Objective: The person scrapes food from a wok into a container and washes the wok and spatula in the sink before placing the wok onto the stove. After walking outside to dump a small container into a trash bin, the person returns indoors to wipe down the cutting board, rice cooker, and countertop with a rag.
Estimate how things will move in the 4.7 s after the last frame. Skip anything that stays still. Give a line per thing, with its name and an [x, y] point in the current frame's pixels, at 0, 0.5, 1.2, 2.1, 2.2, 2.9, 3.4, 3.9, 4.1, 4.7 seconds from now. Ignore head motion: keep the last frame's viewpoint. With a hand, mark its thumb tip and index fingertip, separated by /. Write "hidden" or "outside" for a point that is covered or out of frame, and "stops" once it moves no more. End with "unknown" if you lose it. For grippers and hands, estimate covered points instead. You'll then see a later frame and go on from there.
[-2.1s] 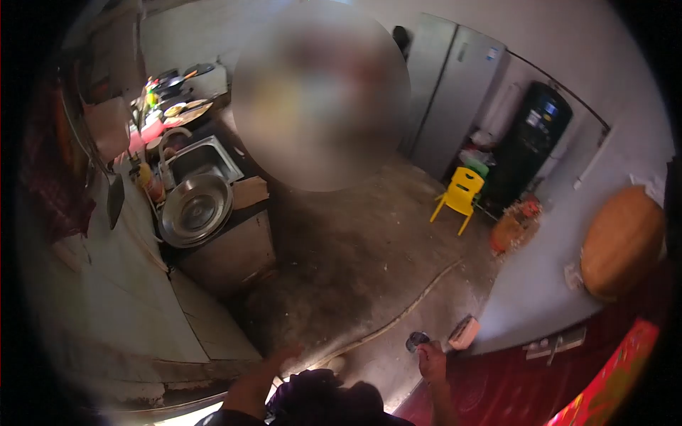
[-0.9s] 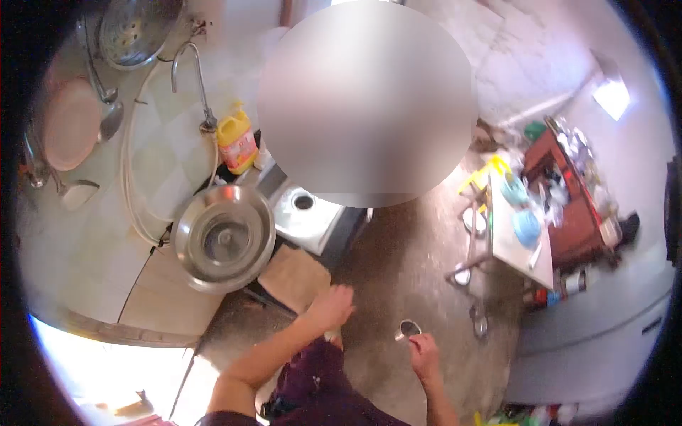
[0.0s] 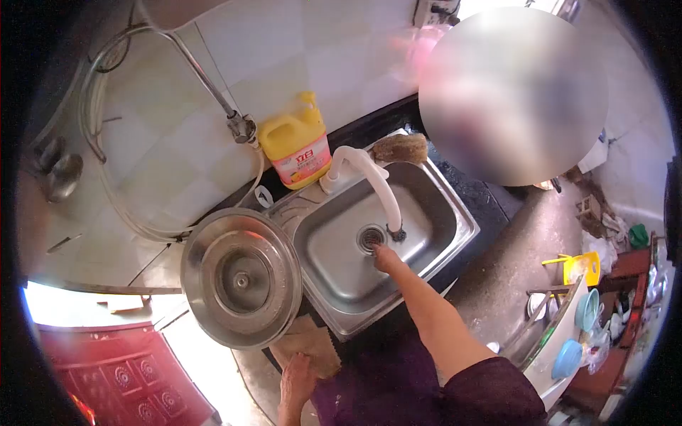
brown cleaning rag: [306, 345] [306, 345] [306, 345] [306, 345] [306, 345] [326, 327] [483, 220] [481, 168] [457, 138] [374, 129]
brown loofah scrubber: [400, 149] [400, 149] [400, 149] [400, 149] [400, 149] [400, 149] [400, 149] [402, 148] [412, 158] [406, 224]
left hand: [312, 371]/[308, 359] [357, 321]/[352, 315] [378, 210]/[373, 217] [358, 267]/[352, 263] [341, 304]/[337, 297] [315, 339]/[305, 331] [487, 243]/[477, 226] [417, 156]/[418, 135] [424, 162]/[424, 146] [415, 232]/[403, 218]
right hand: [376, 257]/[370, 248] [383, 197]/[378, 192] [378, 214]/[370, 218] [367, 238]/[368, 234] [379, 222]/[379, 218] [398, 225]/[388, 200] [494, 216]/[485, 206] [482, 183]/[480, 166] [452, 146]/[449, 134] [387, 140]/[375, 131]

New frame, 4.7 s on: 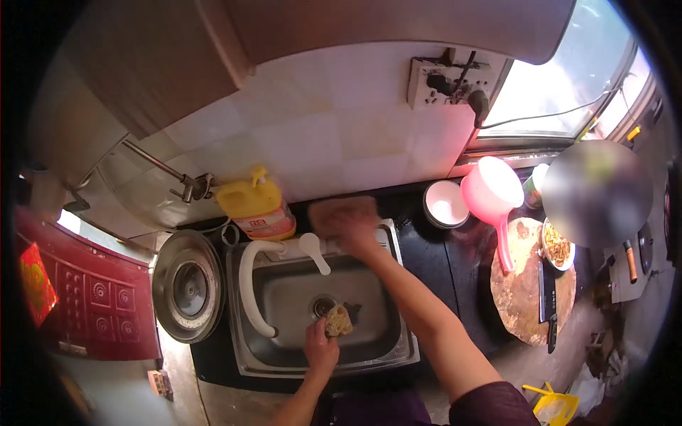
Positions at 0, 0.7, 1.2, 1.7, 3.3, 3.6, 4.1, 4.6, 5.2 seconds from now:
brown cleaning rag: [343, 216] [416, 311] [473, 238] [468, 306] [241, 394] outside outside outside [521, 413]
brown loofah scrubber: [338, 321] [373, 237] stops
steel wok lid with glass center: [189, 288] [189, 288] [189, 288] [189, 288] [189, 288] [189, 285] [188, 283] [155, 330] [609, 264]
left hand: [332, 336]/[325, 318] [376, 256]/[373, 233] [392, 286]/[389, 266] [386, 331]/[385, 315] [187, 389]/[191, 383] [184, 322]/[190, 319] [170, 311]/[173, 311] [162, 384]/[155, 377] [604, 345]/[612, 322]
right hand: [351, 233]/[341, 219] [414, 332]/[411, 318] [468, 251]/[480, 233] [463, 326]/[471, 306] [257, 405]/[247, 402] outside outside outside [525, 412]/[528, 405]

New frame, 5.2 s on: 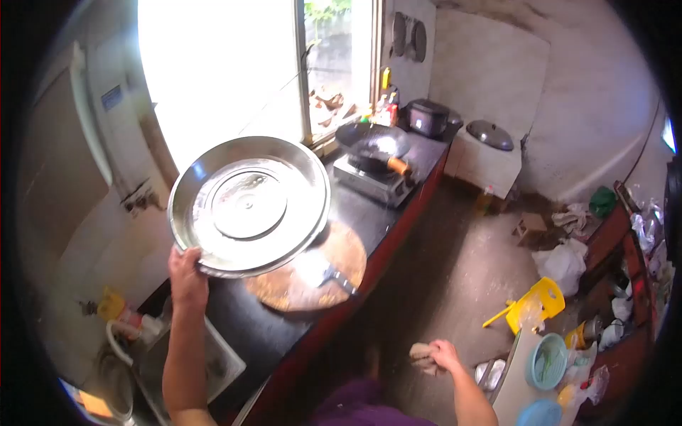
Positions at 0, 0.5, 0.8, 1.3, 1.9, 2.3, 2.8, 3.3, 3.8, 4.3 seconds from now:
brown cleaning rag: [425, 358] [472, 322] [494, 301] [474, 274] [449, 243] [373, 219] [317, 207] [364, 200] [305, 204] [322, 179]
steel wok lid with glass center: [249, 206] [406, 113] [467, 114] [375, 138] stops
left hand: [198, 250]/[194, 235] [393, 113]/[389, 107] [447, 122]/[447, 117] [390, 142]/[389, 139] [375, 129]/[369, 131] [300, 271]/[314, 282] [312, 297]/[328, 300] [292, 287]/[286, 290] [296, 290]/[288, 294] [294, 290]/[287, 296]
right hand: [431, 354]/[431, 346] [496, 344]/[489, 348] [499, 296]/[496, 301] [502, 261]/[502, 260] [452, 237]/[451, 236] [382, 230]/[373, 220] [316, 216]/[310, 212] [368, 205]/[364, 201] [308, 209]/[301, 206] [324, 185]/[319, 178]

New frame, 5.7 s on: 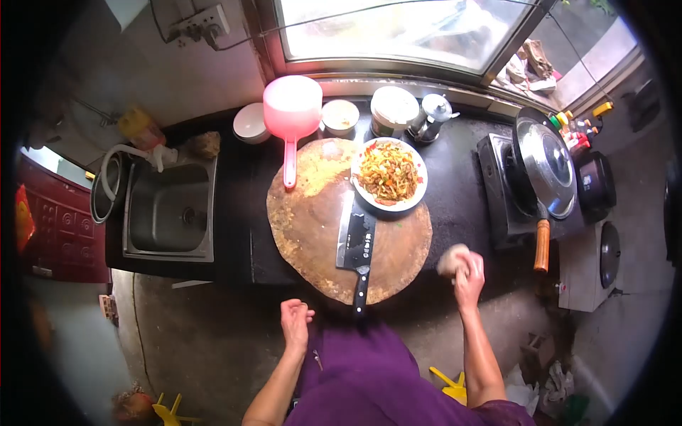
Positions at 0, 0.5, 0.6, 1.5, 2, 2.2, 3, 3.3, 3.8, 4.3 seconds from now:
brown cleaning rag: [453, 261] [453, 283] [429, 262] [464, 307] [475, 327] [501, 311] [376, 263] [382, 276] [415, 254] [371, 210]
black-handled cleaver: [357, 241] [357, 241] [355, 243] [449, 343] [503, 322] [475, 342] [307, 198] [329, 167] stops
floral bowl of stir-fried food: [389, 174] [389, 174] [389, 174] [389, 174] [389, 174] [389, 174] [389, 174] [389, 174] [389, 171] [284, 152]
left hand: [304, 304]/[300, 302] [343, 304]/[330, 295] [366, 306]/[349, 287] [399, 366]/[405, 355] [447, 369]/[449, 367] [414, 386]/[416, 380] [310, 250]/[291, 249] [344, 231]/[332, 218] [363, 183]/[363, 175] [247, 181]/[252, 170]
right hand: [463, 269]/[460, 255] [457, 285]/[451, 275] [440, 267]/[436, 251] [478, 320]/[478, 305] [476, 345]/[481, 331] [509, 311]/[510, 302] [374, 282]/[368, 270] [377, 293]/[372, 281] [426, 248]/[430, 232] [368, 207]/[365, 192]

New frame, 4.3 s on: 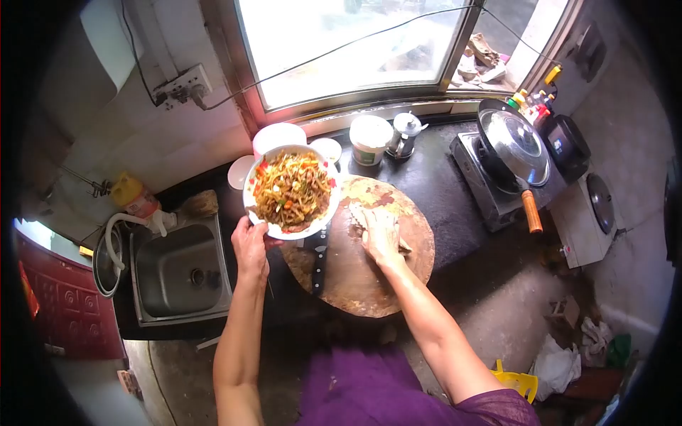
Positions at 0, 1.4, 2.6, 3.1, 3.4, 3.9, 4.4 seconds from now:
brown cleaning rag: [375, 227] [453, 255] [403, 171] [402, 159] [393, 147] [424, 181] [458, 194]
floral bowl of stir-fried food: [292, 192] [318, 240] [376, 266] [375, 268] [375, 270] [379, 264] [379, 265]
small steel-lidded oil pot: [404, 134] [404, 134] [404, 134] [420, 124] stops
left hand: [264, 224]/[266, 214] [292, 269]/[291, 258] [353, 297]/[347, 296] [352, 299]/[346, 299] [352, 301]/[351, 301] [358, 297]/[358, 296] [359, 303]/[359, 304]
right hand: [372, 225]/[366, 213] [452, 254]/[447, 250] [405, 177]/[398, 164] [402, 158]/[404, 143] [391, 142]/[387, 130] [401, 177]/[395, 168] [461, 183]/[456, 171]

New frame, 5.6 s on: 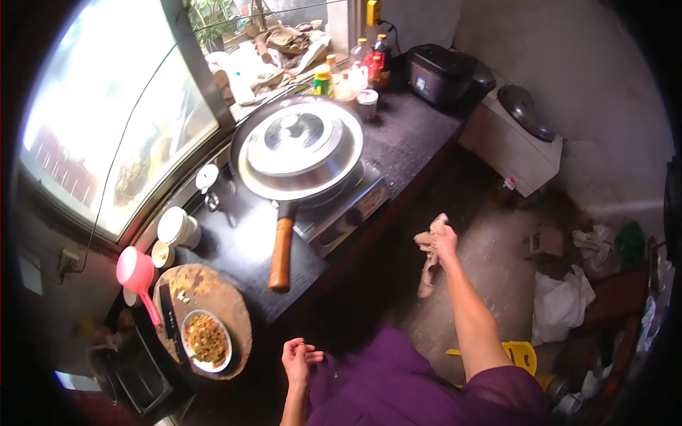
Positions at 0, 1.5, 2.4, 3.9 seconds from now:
brown cleaning rag: [429, 253] [321, 110] [345, 142] [411, 112]
left hand: [302, 344]/[302, 340] [398, 229]/[396, 231] [430, 227]/[427, 229] [430, 179]/[428, 180]
right hand: [435, 234]/[436, 226] [323, 109]/[319, 104] [338, 141]/[330, 137] [421, 128]/[416, 119]

